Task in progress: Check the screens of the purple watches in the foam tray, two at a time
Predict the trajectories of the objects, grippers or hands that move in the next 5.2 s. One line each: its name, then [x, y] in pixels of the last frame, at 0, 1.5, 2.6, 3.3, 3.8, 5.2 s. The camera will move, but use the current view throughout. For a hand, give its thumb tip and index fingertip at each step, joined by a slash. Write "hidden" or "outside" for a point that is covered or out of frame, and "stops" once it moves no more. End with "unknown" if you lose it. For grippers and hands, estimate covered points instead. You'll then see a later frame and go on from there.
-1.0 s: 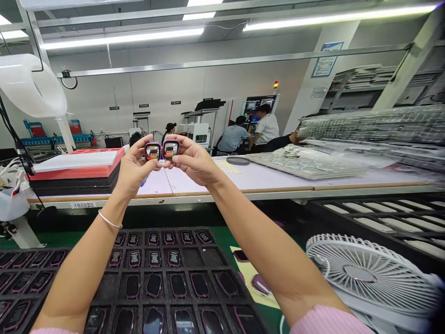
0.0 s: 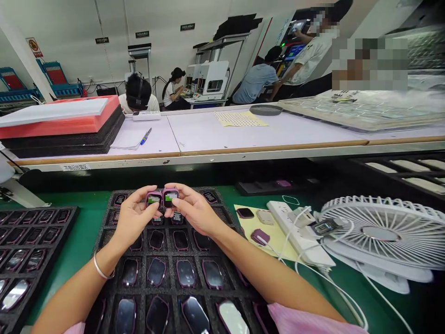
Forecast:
purple smartwatch: [154, 199] hidden [201, 213] [199, 217] hidden hidden
purple smartwatch: [170, 197] [240, 255] [219, 210] [216, 214] stops
purple smartwatch: [136, 242] [136, 242] [136, 242] [136, 242] [143, 197] [151, 202]
purple smartwatch: [156, 240] [156, 240] [156, 240] [156, 240] [164, 201] [170, 203]
right hand: [171, 200]/[165, 187] [260, 271]/[223, 255] [216, 219]/[209, 204] [155, 244]/[161, 232] [159, 204]/[157, 199] [177, 205]/[164, 193]

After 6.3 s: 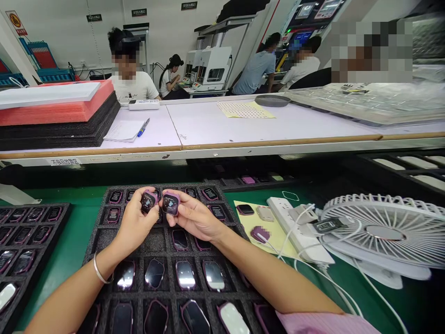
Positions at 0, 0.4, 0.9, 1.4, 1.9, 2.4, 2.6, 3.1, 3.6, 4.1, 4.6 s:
purple smartwatch: [148, 201] [149, 201] [149, 202] [149, 202] [153, 198] [157, 202] [157, 202] [158, 204] [159, 202] [162, 206] [161, 206]
left hand: [157, 206]/[154, 190] [157, 207]/[154, 191] [157, 207]/[155, 190] [159, 206]/[156, 191] [156, 195]/[152, 185] [159, 204]/[158, 193] [159, 205]/[158, 193] [161, 206]/[159, 194] [163, 209]/[159, 193] [161, 204]/[163, 195] [162, 205]/[163, 195]
right hand: [179, 208]/[165, 193] [179, 207]/[164, 192] [179, 206]/[165, 192] [179, 207]/[164, 193] [175, 195]/[167, 187] [173, 206]/[168, 191] [172, 204]/[168, 192] [172, 209]/[168, 193] [171, 212]/[170, 192] [176, 202]/[172, 193] [175, 207]/[172, 193]

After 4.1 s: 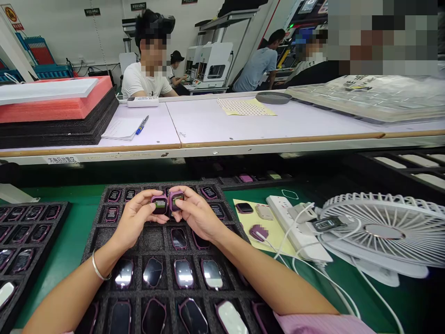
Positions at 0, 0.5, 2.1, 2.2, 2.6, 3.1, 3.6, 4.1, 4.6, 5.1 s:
purple smartwatch: [160, 205] [159, 205] hidden hidden [138, 163] [149, 167] [152, 173] [152, 176] stops
purple smartwatch: [177, 201] [177, 201] hidden hidden [174, 166] [177, 166] [178, 172] [179, 175] stops

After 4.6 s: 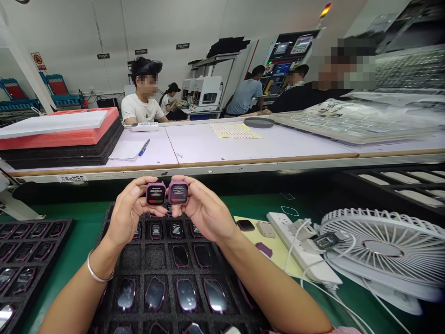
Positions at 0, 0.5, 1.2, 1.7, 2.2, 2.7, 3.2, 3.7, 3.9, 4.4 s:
purple smartwatch: [156, 194] [156, 194] [158, 192] [160, 195] [159, 194] [160, 188] [153, 102] [152, 93] [150, 99] [145, 105]
purple smartwatch: [178, 193] [179, 193] [178, 192] [181, 194] [181, 192] [181, 187] [180, 100] [178, 90] [176, 96] [172, 101]
left hand: [140, 184]/[156, 180] [142, 187]/[156, 180] [161, 199]/[158, 180] [159, 198]/[161, 182] [155, 199]/[159, 179] [155, 193]/[158, 171] [140, 92]/[150, 78] [144, 93]/[148, 67] [154, 112]/[147, 71] [159, 115]/[142, 78]
right hand: [187, 183]/[172, 179] [188, 184]/[173, 180] [176, 202]/[173, 178] [176, 199]/[175, 181] [179, 200]/[176, 179] [181, 188]/[175, 173] [193, 75]/[175, 80] [193, 62]/[172, 68] [191, 70]/[170, 71] [175, 122]/[166, 80]

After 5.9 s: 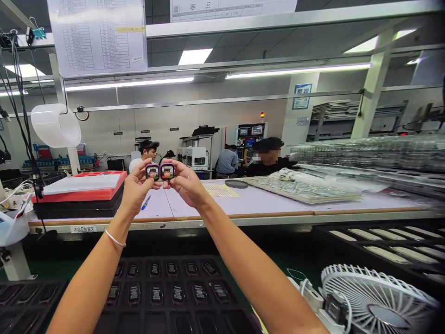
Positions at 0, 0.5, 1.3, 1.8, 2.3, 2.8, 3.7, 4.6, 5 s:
purple smartwatch: [152, 172] [151, 161] [153, 243] [154, 260] [155, 261] [156, 263] [152, 268] [148, 273] [105, 319]
purple smartwatch: [167, 172] [165, 161] [169, 244] [169, 262] [171, 263] [171, 265] [179, 276] [167, 279] [137, 323]
left hand: [158, 179]/[151, 159] [157, 168]/[150, 148] [159, 250]/[153, 227] [160, 263]/[156, 248] [160, 264]/[158, 249] [158, 263]/[157, 250] [149, 268]/[153, 253] [155, 279]/[152, 262] [108, 332]/[113, 304]
right hand: [171, 182]/[164, 162] [169, 171]/[162, 153] [173, 257]/[164, 231] [170, 261]/[164, 249] [169, 264]/[165, 250] [169, 264]/[165, 252] [184, 268]/[170, 257] [166, 277]/[161, 265] outside/[127, 308]

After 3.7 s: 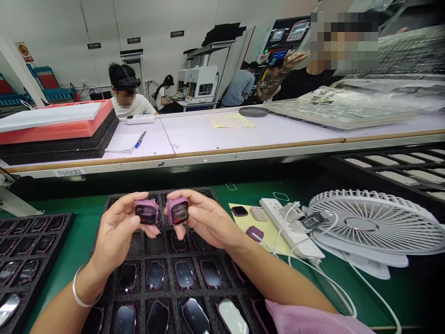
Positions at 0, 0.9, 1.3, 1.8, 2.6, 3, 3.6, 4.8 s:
purple smartwatch: [147, 212] [144, 210] [110, 243] hidden hidden hidden hidden hidden
purple smartwatch: [178, 211] [165, 209] [139, 239] [136, 240] [132, 243] [132, 243] [132, 243] hidden
purple smartwatch: [179, 243] [179, 243] [179, 243] [179, 243] [153, 193] [144, 198] [143, 187] [137, 205]
purple smartwatch: [200, 242] [200, 242] [200, 242] [200, 242] [177, 208] [161, 202] [163, 186] [168, 209]
left hand: [143, 214]/[147, 197] [153, 215]/[149, 199] [114, 250]/[115, 231] [153, 242]/[154, 233] [160, 191]/[157, 186] [154, 201]/[150, 189] [152, 190]/[148, 181] [149, 207]/[144, 190]
right hand: [187, 210]/[169, 198] [163, 211]/[158, 201] [136, 253]/[129, 234] [166, 225]/[169, 221] [175, 205]/[171, 201] [167, 203]/[158, 193] [169, 189]/[159, 181] [177, 212]/[159, 194]

